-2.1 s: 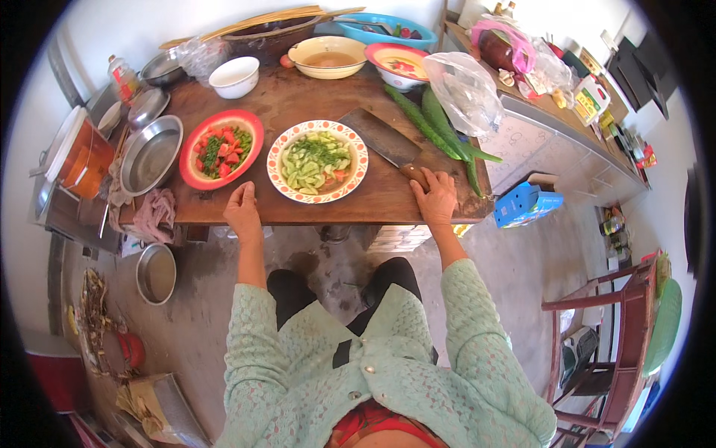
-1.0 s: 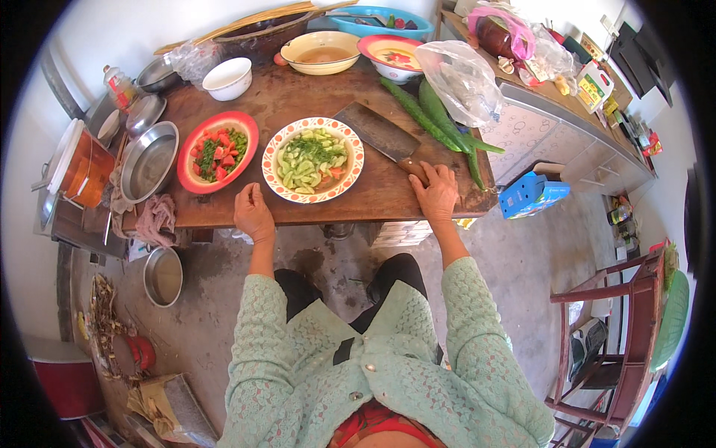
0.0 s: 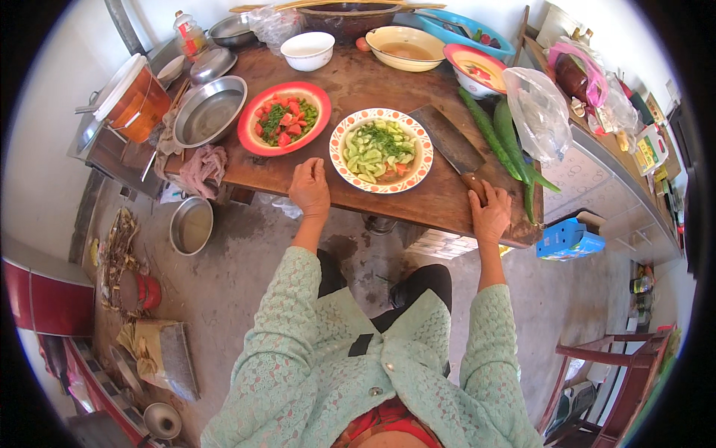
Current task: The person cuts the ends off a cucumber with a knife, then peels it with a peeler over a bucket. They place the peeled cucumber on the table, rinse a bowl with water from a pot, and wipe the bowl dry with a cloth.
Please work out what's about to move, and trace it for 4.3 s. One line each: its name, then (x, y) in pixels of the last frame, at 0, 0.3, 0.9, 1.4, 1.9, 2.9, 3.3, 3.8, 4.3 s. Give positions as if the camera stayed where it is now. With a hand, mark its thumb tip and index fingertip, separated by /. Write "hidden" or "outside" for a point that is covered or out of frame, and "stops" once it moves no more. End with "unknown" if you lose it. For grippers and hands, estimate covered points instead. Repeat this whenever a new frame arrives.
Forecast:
right hand: (473, 194)/(485, 182) (474, 194)/(485, 182) (474, 194)/(486, 182) (474, 194)/(486, 182) (474, 194)/(486, 182) (472, 195)/(485, 182) (503, 179)/(513, 162) (531, 148)/(545, 129) (506, 159)/(518, 137)

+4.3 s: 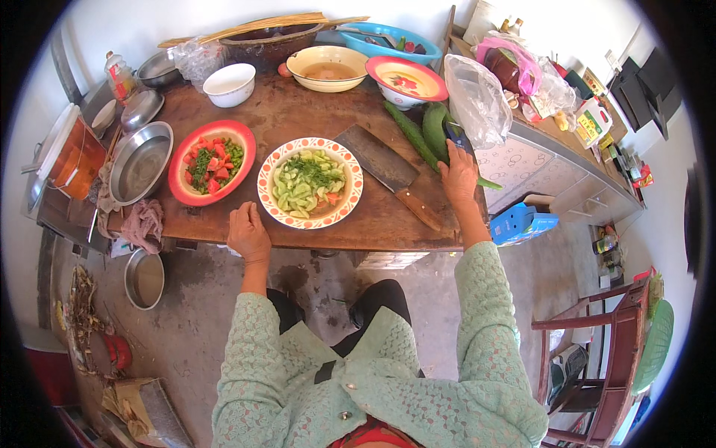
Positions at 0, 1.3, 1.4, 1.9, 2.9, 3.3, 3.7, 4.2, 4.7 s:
thick green cucumber: (434, 130) (379, 230) (377, 234) (364, 270) (272, 278) (275, 269) (285, 237) (312, 215) (309, 218)
cleaver with wooden handle: (385, 164) (385, 164) (385, 164) (385, 164) (385, 164) (385, 164) (382, 164) (384, 165) (413, 193)
orange-patterned bowl of sliced cucumber: (310, 183) (310, 183) (310, 183) (310, 183) (300, 169) (299, 135) stops
left hand: (253, 206)/(251, 205) (240, 217)/(250, 225) (244, 223)/(257, 234) (300, 265)/(315, 282) (251, 322)/(267, 320) (255, 314)/(271, 310) (274, 278)/(285, 285) (302, 250)/(311, 262) (301, 250)/(307, 266)
right hand: (441, 166)/(450, 141) (424, 275)/(409, 250) (424, 277)/(407, 255) (420, 279)/(398, 271) (331, 191)/(325, 188) (334, 161)/(331, 156) (409, 210)/(408, 193) (406, 212)/(412, 184) (433, 245)/(442, 215)

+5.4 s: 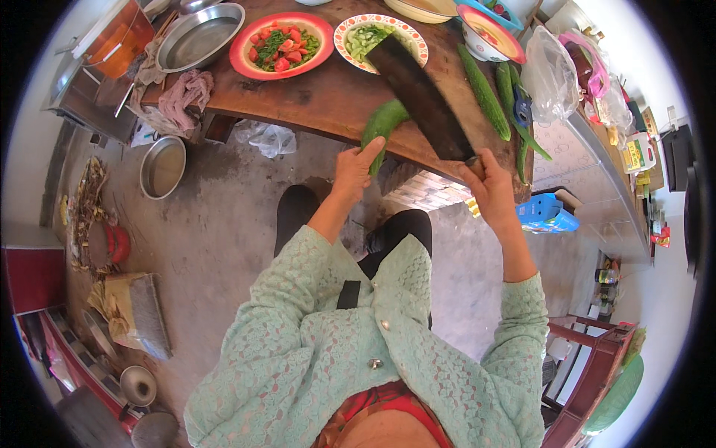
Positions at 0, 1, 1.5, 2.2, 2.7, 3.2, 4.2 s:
thick green cucumber: (384, 122) (377, 132) (362, 153) (346, 197) (341, 220) (333, 226) (333, 227)
cleaver with wooden handle: (426, 103) (403, 118) (401, 98) (462, 188) (455, 180) (454, 141) (458, 120)
left hand: (380, 140)/(374, 159) (380, 141)/(376, 160) (362, 156)/(366, 169) (311, 223)/(354, 200) (336, 226)/(344, 231) (330, 229)/(335, 237) (329, 231)/(333, 239)
right hand: (463, 169)/(472, 163) (447, 160)/(460, 150) (437, 157)/(446, 147) (455, 240)/(457, 231) (453, 223)/(458, 221) (460, 181)/(467, 169) (391, 122)/(418, 96)

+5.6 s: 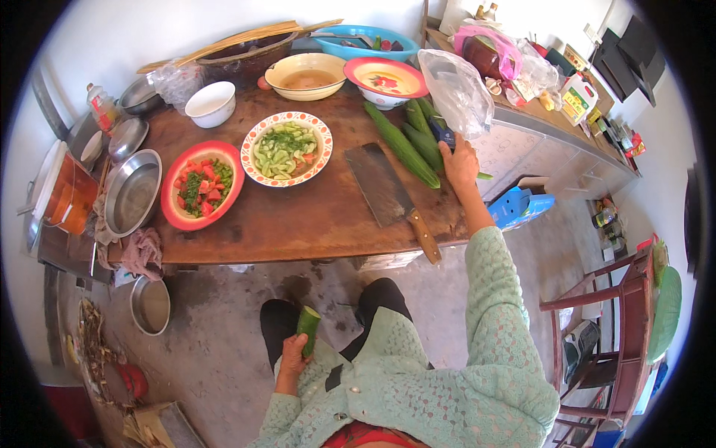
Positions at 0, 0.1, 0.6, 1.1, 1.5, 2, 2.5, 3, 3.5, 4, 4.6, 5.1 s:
thick green cucumber: (307, 329) (307, 329) (307, 330) (307, 332) (310, 328) (312, 332) (252, 348) (250, 356) (263, 354) (263, 353) (220, 350) (165, 349)
blue peeler: (443, 133) (443, 133) (446, 134) (451, 125) (374, 180) (292, 205) (284, 218) (296, 221) (310, 242) (296, 241) (278, 267) (179, 273)
left hand: (303, 335)/(313, 338) (303, 335)/(313, 337) (304, 337)/(313, 338) (305, 339)/(314, 339) (310, 334)/(318, 338) (315, 341)/(321, 339) (261, 353)/(268, 352) (260, 361)/(259, 368) (273, 357)/(265, 367) (272, 354)/(271, 369) (221, 352)/(239, 358) (161, 350)/(183, 355)
right hand: (443, 147)/(457, 136) (444, 145)/(458, 136) (445, 149)/(454, 135) (465, 139)/(467, 133) (402, 177)/(391, 186) (304, 193)/(304, 199) (298, 202)/(299, 208) (310, 205)/(311, 210) (319, 218)/(325, 226) (304, 217)/(311, 221) (285, 245)/(290, 250) (176, 248)/(185, 256)

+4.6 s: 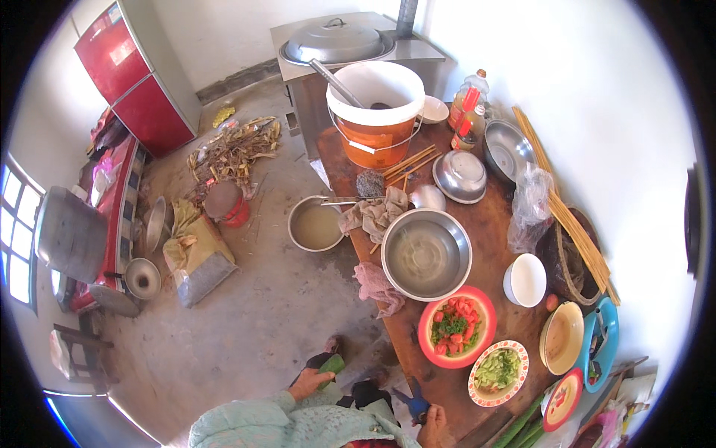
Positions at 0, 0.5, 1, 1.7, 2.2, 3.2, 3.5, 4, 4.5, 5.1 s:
thick green cucumber: (331, 367) (314, 346) (284, 352) (232, 358) (186, 337) (130, 378) (125, 389) (127, 415) (133, 444) outside
blue peeler: (414, 402) (387, 361) (372, 336) (292, 306) (186, 254) (83, 319) (92, 329) (87, 374) (91, 404) (111, 438)
left hand: (332, 375)/(330, 380) (315, 353)/(317, 358) (284, 359)/(289, 364) (231, 362)/(245, 361) (182, 341)/(198, 341) (127, 376)/(134, 373) (121, 386)/(127, 383) (123, 412)/(128, 408) (127, 441)/(130, 437) outside
right hand: (431, 408)/(428, 404) (409, 367)/(404, 366) (393, 338)/(388, 338) (303, 297)/(304, 292) (185, 250)/(193, 252) (77, 311)/(81, 321) (84, 320)/(90, 328) (79, 369)/(87, 381) (84, 404)/(95, 413) (109, 441)/(115, 446)

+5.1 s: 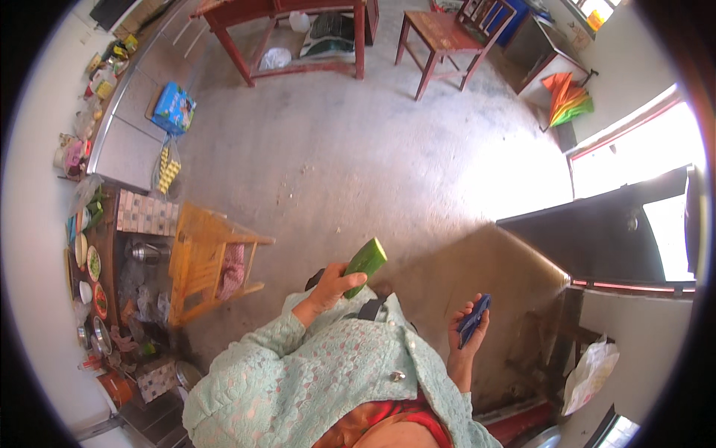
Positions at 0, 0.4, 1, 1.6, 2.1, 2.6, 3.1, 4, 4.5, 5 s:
thick green cucumber: (364, 265) (382, 202) (471, 103) (509, 83) (544, 85) (565, 86) (586, 101) (618, 135) (629, 157) (643, 163)
blue peeler: (473, 319) (500, 209) (536, 169) (571, 131) (588, 150) (601, 151) (616, 158) (633, 191) (641, 198) (647, 219)
left hand: (362, 276)/(360, 284) (383, 209)/(383, 217) (473, 104)/(468, 114) (512, 78)/(506, 92) (545, 82)/(541, 90) (568, 83)/(562, 91) (587, 99)/(584, 104) (621, 132)/(616, 137) (631, 154)/(627, 158) (644, 159)/(641, 166)
right hand: (487, 311)/(481, 296) (512, 200)/(500, 193) (547, 167)/(538, 161) (580, 133)/(573, 126) (596, 153)/(592, 148) (607, 155)/(604, 150) (621, 162)/(618, 159) (637, 195)/(634, 192) (645, 203)/(642, 201) (650, 223)/(648, 220)

